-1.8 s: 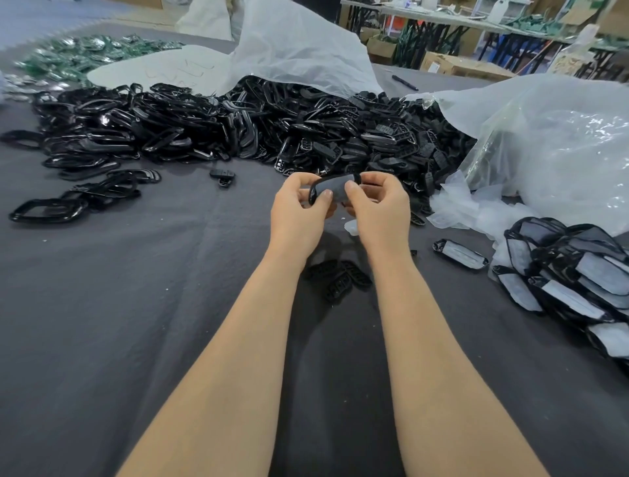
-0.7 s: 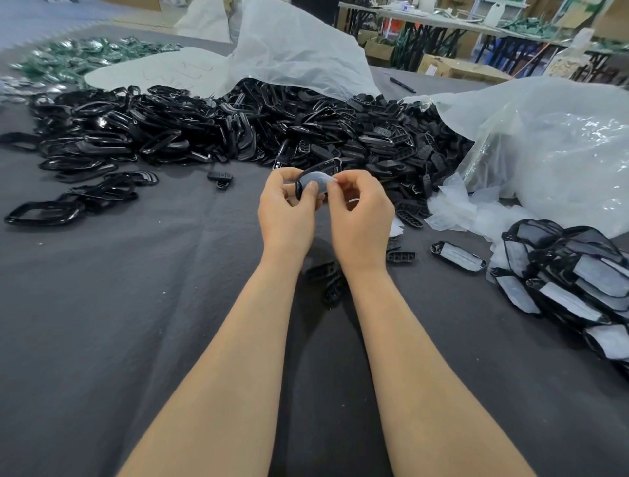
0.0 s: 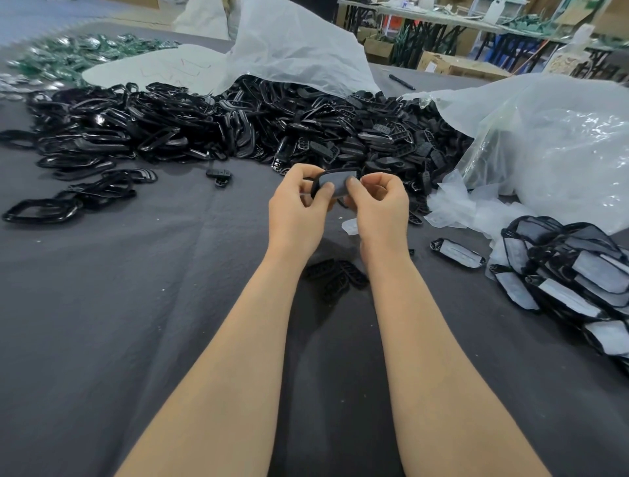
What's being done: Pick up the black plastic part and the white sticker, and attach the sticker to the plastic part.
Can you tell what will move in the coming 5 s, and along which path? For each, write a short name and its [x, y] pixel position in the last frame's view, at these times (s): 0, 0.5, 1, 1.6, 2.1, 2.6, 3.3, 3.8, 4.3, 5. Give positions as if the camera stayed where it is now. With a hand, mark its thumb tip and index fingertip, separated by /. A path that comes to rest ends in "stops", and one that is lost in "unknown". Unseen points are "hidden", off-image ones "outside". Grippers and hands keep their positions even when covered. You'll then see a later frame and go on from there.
black plastic part with white sticker: [335, 183] [333, 187] [331, 189] [330, 188] [332, 190] [337, 190] [325, 194] [324, 184] [313, 182] [328, 183]
left hand: [328, 180]/[327, 172] [324, 184]/[320, 176] [323, 183]/[320, 179] [328, 186]/[325, 177] [324, 193]/[323, 174] [329, 193]/[331, 175] [325, 191]/[322, 189] [327, 183]/[335, 177] [317, 176]/[322, 168] [329, 182]/[341, 175]
right hand: [349, 179]/[359, 180] [348, 180]/[352, 178] [347, 182]/[343, 184] [344, 185]/[343, 186] [343, 190]/[344, 189] [351, 185]/[344, 188] [338, 187]/[331, 186] [339, 181]/[339, 174] [328, 183]/[328, 171] [346, 175]/[345, 175]

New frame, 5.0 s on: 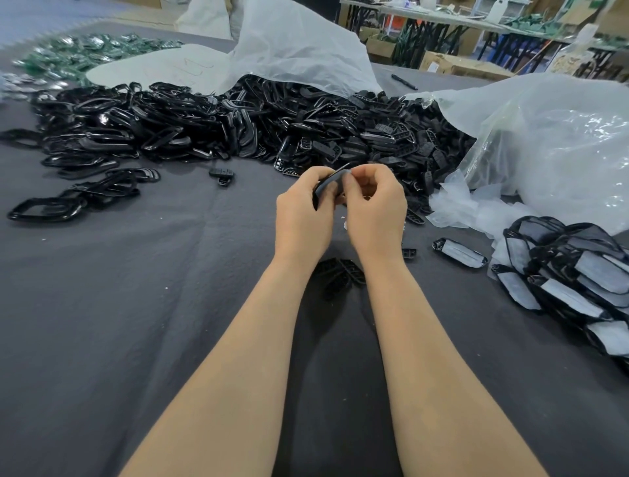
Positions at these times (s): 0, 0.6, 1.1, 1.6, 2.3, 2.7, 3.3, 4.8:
black plastic part with white sticker: [330, 183] [337, 193] [336, 195] [332, 196] [342, 193] [342, 191] [336, 189] [602, 248]
left hand: [331, 182]/[344, 174] [337, 195]/[348, 185] [338, 198]/[348, 186] [334, 187]/[342, 190] [339, 192]/[346, 185] [340, 190]/[341, 182] [333, 194]/[330, 180] [582, 237]/[561, 226]
right hand: [349, 174]/[347, 175] [350, 186]/[346, 188] [347, 192]/[341, 192] [343, 189]/[339, 193] [356, 182]/[348, 184] [355, 188]/[348, 193] [344, 195]/[342, 191] outside

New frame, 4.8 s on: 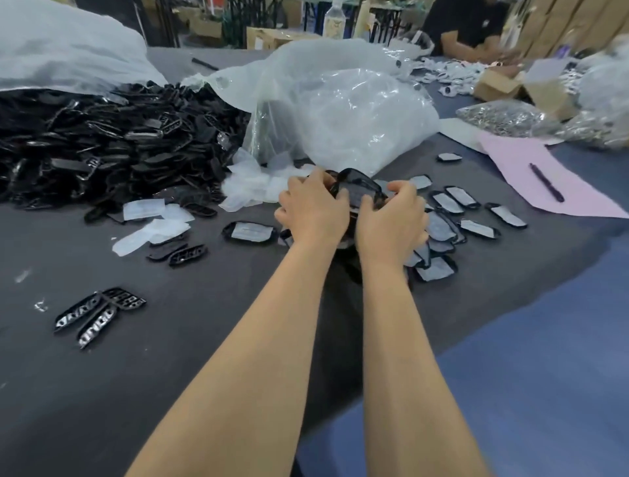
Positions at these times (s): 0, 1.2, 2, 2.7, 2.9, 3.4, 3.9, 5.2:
black plastic oval frame: hidden hidden outside outside outside [70, 212] [78, 207] [77, 217]
small black plastic insert: hidden hidden outside outside outside [74, 215] [21, 219] [20, 229]
left hand: [341, 185]/[328, 179] outside outside outside outside [47, 227]/[45, 218] [57, 216]/[50, 206] [59, 211]/[45, 217]
right hand: [373, 193]/[391, 184] outside outside outside [7, 205]/outside [125, 202]/[125, 186] [99, 197]/[103, 194] [107, 207]/[109, 197]

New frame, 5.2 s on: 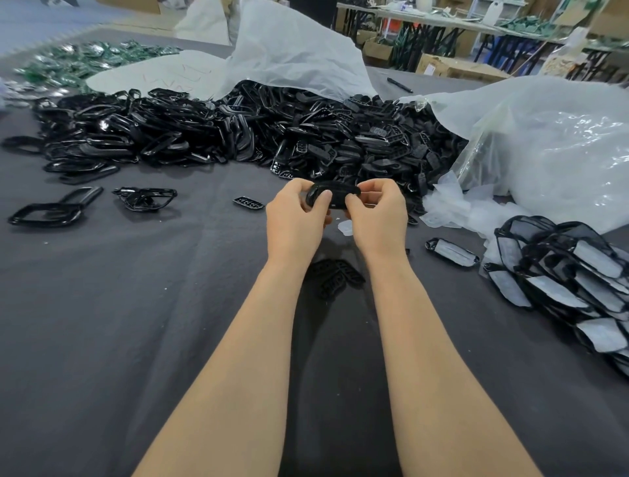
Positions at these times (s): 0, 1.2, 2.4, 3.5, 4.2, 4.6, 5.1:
black plastic oval frame: [333, 195] [305, 189] [319, 180] [325, 184] [332, 185] [338, 186] [341, 188]
small black plastic insert: [335, 196] [311, 190] [322, 181] [329, 185] [335, 186] [340, 187] [343, 189]
translucent white sticker: hidden [347, 191] [338, 209] [375, 174] [337, 185] [341, 186] [345, 188]
left hand: [325, 187]/[324, 189] [301, 184]/[301, 184] [305, 184]/[303, 174] [311, 186]/[305, 176] [326, 186]/[324, 176] [327, 188]/[329, 179] [329, 190]/[329, 178]
right hand: [351, 193]/[357, 185] [359, 189]/[358, 184] [353, 203]/[344, 199] [386, 180]/[384, 167] [353, 183]/[353, 180] [354, 184]/[370, 175] [351, 191]/[354, 182]

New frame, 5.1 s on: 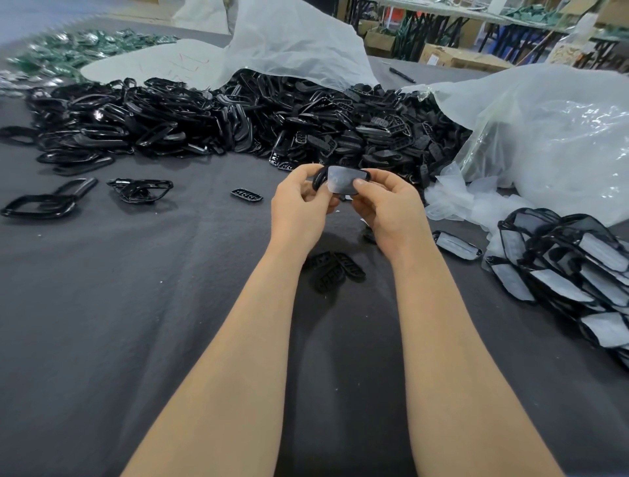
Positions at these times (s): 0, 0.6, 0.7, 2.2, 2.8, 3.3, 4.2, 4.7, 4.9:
black plastic oval frame: [341, 180] [337, 183] [339, 183] [332, 177] [336, 178] [348, 180] [335, 186] [332, 186] [329, 187]
small black plastic insert: [343, 181] [339, 184] [341, 184] [334, 178] [337, 179] [348, 181] [335, 187] stops
translucent white sticker: [345, 180] [341, 184] [343, 184] [334, 177] [338, 178] [348, 179] [335, 187] stops
left hand: [329, 182]/[329, 169] [326, 181]/[328, 165] [328, 182]/[330, 166] [324, 178]/[321, 166] [325, 184]/[327, 170] [339, 183]/[342, 172] [325, 182]/[333, 174] [326, 180]/[329, 172] [322, 180]/[325, 173]
right hand: [352, 183]/[355, 173] [352, 185]/[353, 180] [351, 186]/[354, 181] [349, 177]/[346, 174] [348, 184]/[347, 179] [345, 181]/[347, 175] [337, 183]/[333, 179] [339, 185]/[327, 181] [343, 185]/[325, 181]

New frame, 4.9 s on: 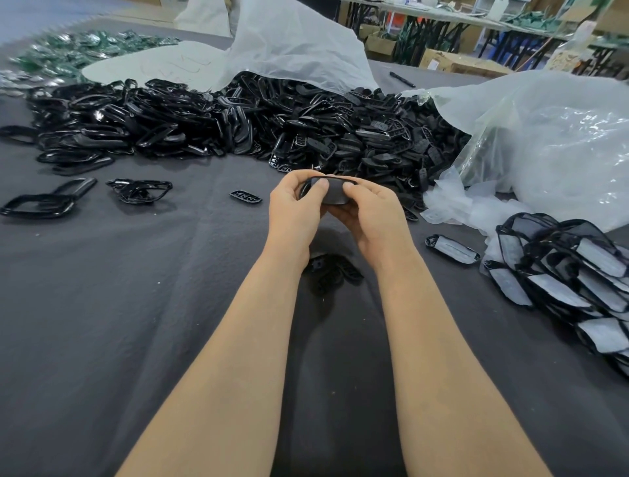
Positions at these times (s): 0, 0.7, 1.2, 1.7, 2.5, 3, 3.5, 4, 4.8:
black plastic oval frame: [329, 190] [341, 190] [335, 190] [339, 187] [335, 190] [335, 184] [331, 189] [486, 182] [597, 233]
small black plastic insert: [332, 191] [342, 191] [337, 191] [340, 187] [336, 190] [337, 184] [333, 190] [489, 182] [596, 234]
translucent white sticker: [333, 191] [342, 190] [338, 190] [341, 186] [337, 190] [338, 185] [335, 190] [490, 182] hidden
left hand: [323, 182]/[326, 176] [332, 191]/[332, 185] [330, 190]/[328, 187] [327, 190]/[325, 183] [320, 192]/[321, 181] [326, 191]/[315, 177] [318, 177]/[318, 176] [472, 169]/[472, 171] [581, 214]/[562, 197]
right hand: [343, 188]/[325, 183] [359, 182]/[359, 181] [347, 192]/[354, 180] [348, 195]/[356, 178] [349, 194]/[357, 181] [348, 193]/[356, 185] [345, 197]/[353, 187] [499, 184]/[508, 184] outside

